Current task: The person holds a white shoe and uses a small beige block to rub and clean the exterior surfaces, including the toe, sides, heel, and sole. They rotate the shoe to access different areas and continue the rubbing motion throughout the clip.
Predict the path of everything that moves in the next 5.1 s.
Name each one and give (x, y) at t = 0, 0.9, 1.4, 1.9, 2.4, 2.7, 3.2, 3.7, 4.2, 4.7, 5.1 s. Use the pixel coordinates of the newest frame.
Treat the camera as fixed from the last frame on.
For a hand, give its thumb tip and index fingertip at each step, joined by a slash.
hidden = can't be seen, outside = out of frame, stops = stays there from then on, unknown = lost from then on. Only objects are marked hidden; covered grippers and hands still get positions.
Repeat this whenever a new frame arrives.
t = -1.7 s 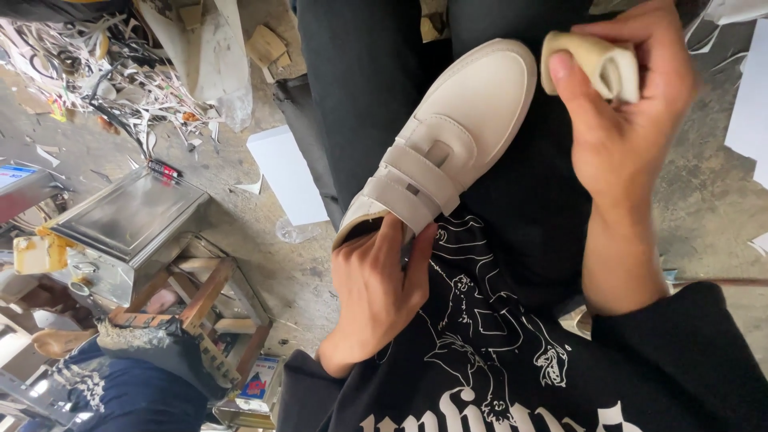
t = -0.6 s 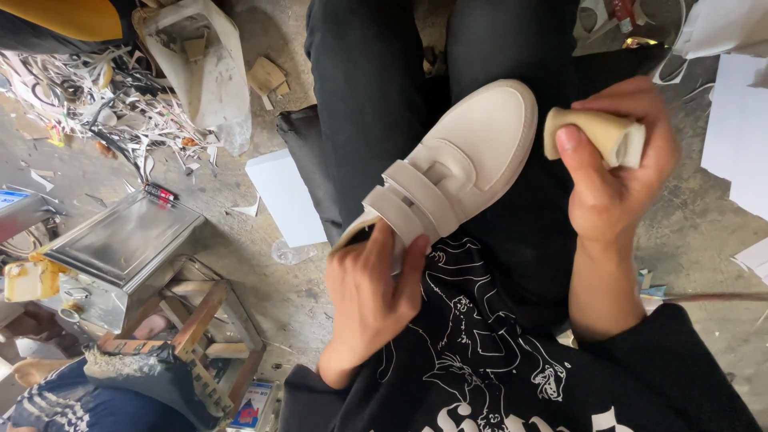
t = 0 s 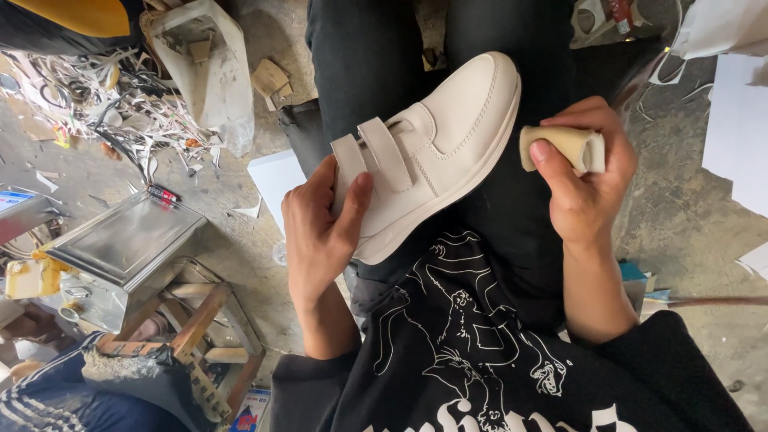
white velcro-strap shoe: (426, 158) (430, 155) (419, 161) (429, 172) (453, 269) (453, 294) (446, 293) (462, 305) (468, 298) (469, 304) (469, 312)
beige rubber cleaning block: (564, 149) (503, 181) (575, 77) (561, 99) (597, 214) (588, 273) (542, 238) (535, 329) (543, 314) (525, 315) (607, 279)
left hand: (366, 177)/(333, 213) (401, 199)/(378, 221) (368, 190)/(335, 214) (338, 108)/(382, 74) (390, 202)/(473, 191) (413, 251)/(495, 242) (385, 262)/(481, 239) (449, 295)/(518, 280) (453, 279)/(524, 268) (459, 275)/(521, 267) (432, 291)/(508, 287)
right hand: (538, 142)/(551, 131) (484, 156)/(488, 152) (582, 67)/(568, 75) (575, 91)/(554, 86) (595, 207)/(575, 180) (568, 264)/(566, 234) (529, 234)/(545, 218) (501, 298)/(514, 294) (498, 282)/(517, 276) (490, 276)/(507, 284) (574, 286)/(583, 257)

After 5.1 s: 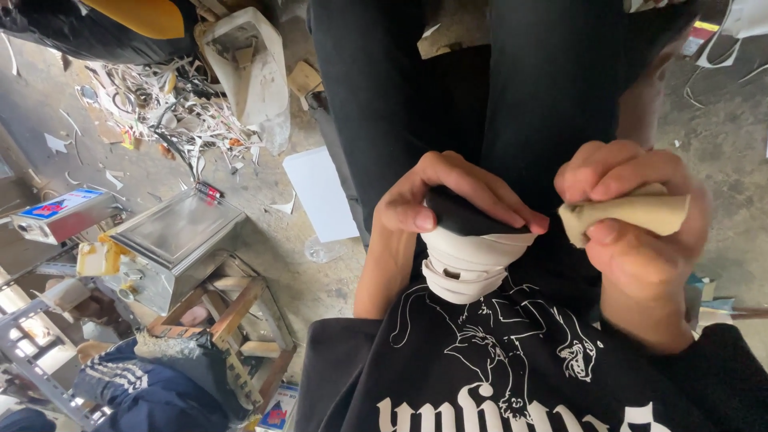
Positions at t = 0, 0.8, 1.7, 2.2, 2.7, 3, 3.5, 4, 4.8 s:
white velcro-strap shoe: (472, 244) (472, 157) (494, 156) (514, 175) (488, 165) (483, 169) (499, 171) (483, 171) (496, 187)
beige rubber cleaning block: (624, 216) (599, 161) (578, 202) (569, 205) (549, 171) (596, 179) (563, 177) (540, 198) (643, 105)
left hand: (433, 219)/(514, 222) (513, 167)/(438, 78) (531, 208)/(501, 87) (553, 221)/(531, 110) (522, 215)/(491, 103) (518, 209)/(475, 102) (533, 207)/(487, 107) (515, 201)/(474, 107) (547, 224)/(519, 163)
right hand: (588, 225)/(598, 195) (585, 165)/(595, 142) (551, 199)/(569, 176) (552, 166)/(579, 184) (511, 156)/(538, 161) (569, 179)/(589, 146) (530, 156)/(554, 157) (514, 161)/(532, 166) (607, 121)/(611, 101)

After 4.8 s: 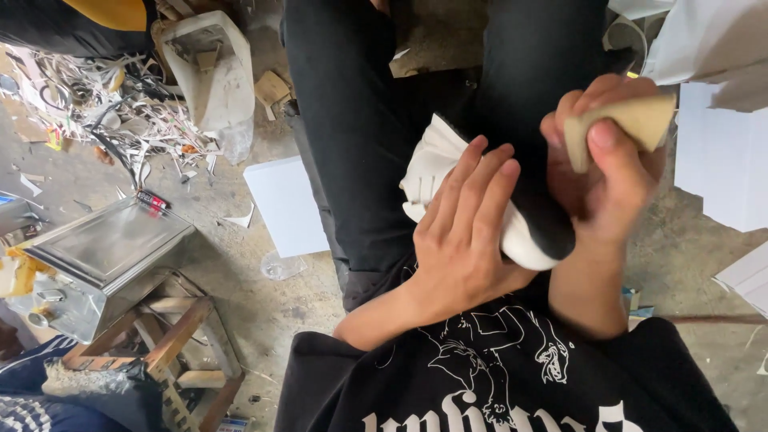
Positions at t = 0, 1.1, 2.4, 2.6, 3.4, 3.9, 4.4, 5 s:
white velcro-strap shoe: (492, 192) (551, 178) (470, 170) (471, 176) (477, 183) (473, 180) (463, 172) (464, 171)
beige rubber cleaning block: (618, 124) (664, 84) (494, 208) (456, 251) (486, 280) (461, 227) (447, 209) (451, 209)
left hand: (538, 228)/(514, 170) (514, 176)/(545, 129) (451, 163)/(430, 135) (451, 158)/(432, 133) (441, 152)/(433, 139) (445, 152)/(434, 126) stops
right hand: (589, 136)/(589, 120) (675, 86)/(639, 73) (465, 206)/(482, 189) (477, 233)/(455, 232) (478, 285)/(464, 273) (457, 220)/(451, 208) (439, 194)/(441, 198) (444, 193)/(446, 195)

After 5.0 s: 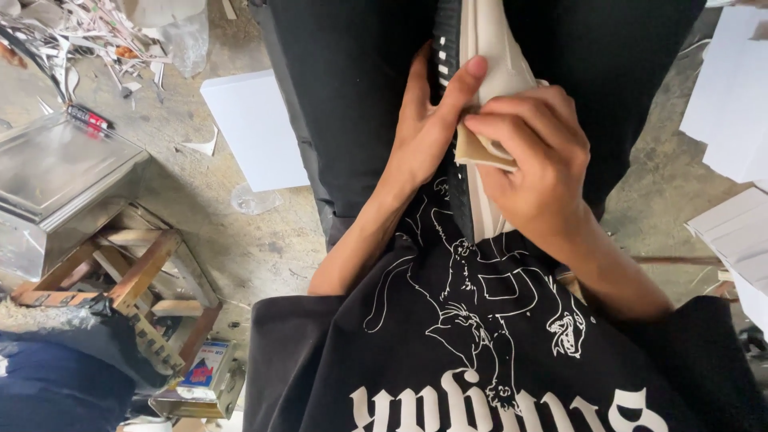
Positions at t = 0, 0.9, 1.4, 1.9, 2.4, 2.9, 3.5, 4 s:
white velcro-strap shoe: (498, 94) (515, 120) (513, 109) (514, 108) (505, 93) (516, 107) (512, 108) (493, 119)
beige rubber cleaning block: (480, 145) (609, 179) (516, 192) (500, 172) (495, 153) (495, 188) (495, 187) (489, 147)
left hand: (484, 59)/(457, 31) (481, 91)/(440, 51) (485, 113)/(428, 59) (473, 99)/(431, 55) (473, 92)/(429, 52) (468, 89)/(434, 48) (471, 88)/(438, 47) (469, 93)/(441, 54)
right hand: (474, 122)/(477, 126) (568, 166)/(599, 155) (498, 171)/(508, 172) (512, 136)/(514, 150) (514, 131)/(497, 146) (523, 151)/(502, 164) (505, 155)/(495, 158) (506, 113)/(488, 128)

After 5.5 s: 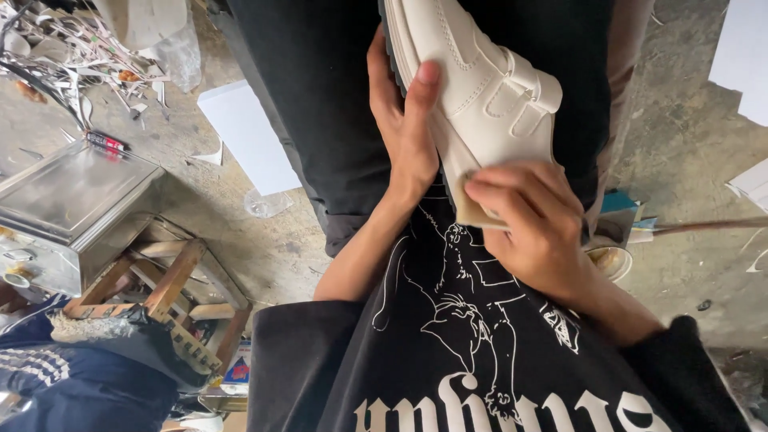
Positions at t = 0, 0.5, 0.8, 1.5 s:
beige rubber cleaning block: (475, 206) (493, 229) stops
right hand: (483, 197)/(468, 198) (478, 208)/(487, 209) (472, 199)/(481, 200) (470, 198)/(478, 198)

